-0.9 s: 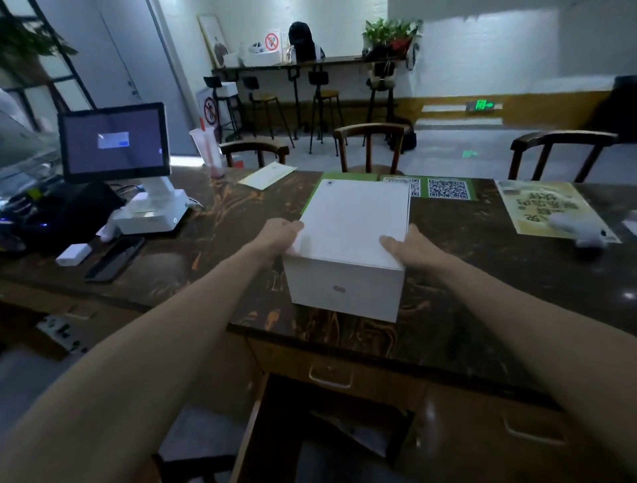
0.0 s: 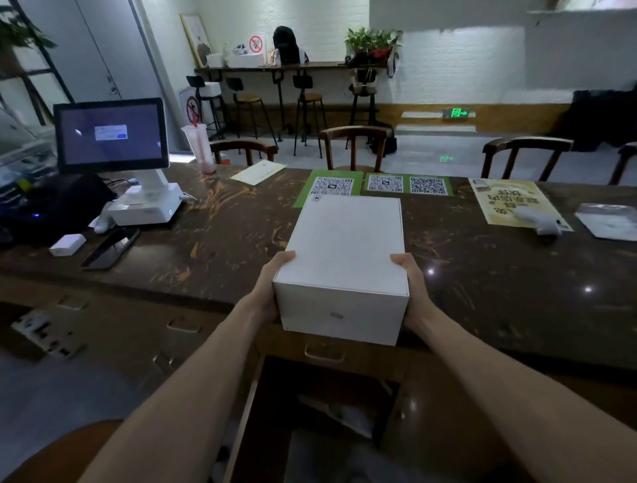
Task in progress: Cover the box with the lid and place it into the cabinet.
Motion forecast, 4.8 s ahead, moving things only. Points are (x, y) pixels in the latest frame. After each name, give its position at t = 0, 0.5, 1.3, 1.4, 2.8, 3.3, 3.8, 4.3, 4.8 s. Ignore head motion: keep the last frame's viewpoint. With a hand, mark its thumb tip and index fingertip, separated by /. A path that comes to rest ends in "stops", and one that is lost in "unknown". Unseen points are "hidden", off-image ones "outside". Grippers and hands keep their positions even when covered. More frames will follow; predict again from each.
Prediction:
white cardboard box with lid: (344, 264) (315, 458) outside (331, 470) hidden hidden hidden (351, 379) hidden
wooden cabinet door: (259, 423) (259, 423) (259, 423) (259, 423) (259, 423) (259, 423) (259, 423) (261, 431) (308, 412)
left hand: (296, 253)/(309, 265) (257, 420)/(286, 413) outside (294, 477)/(300, 480) unknown
right hand: (386, 259)/(371, 261) (402, 416)/(365, 425) (376, 461)/(357, 482) (379, 466)/outside unknown

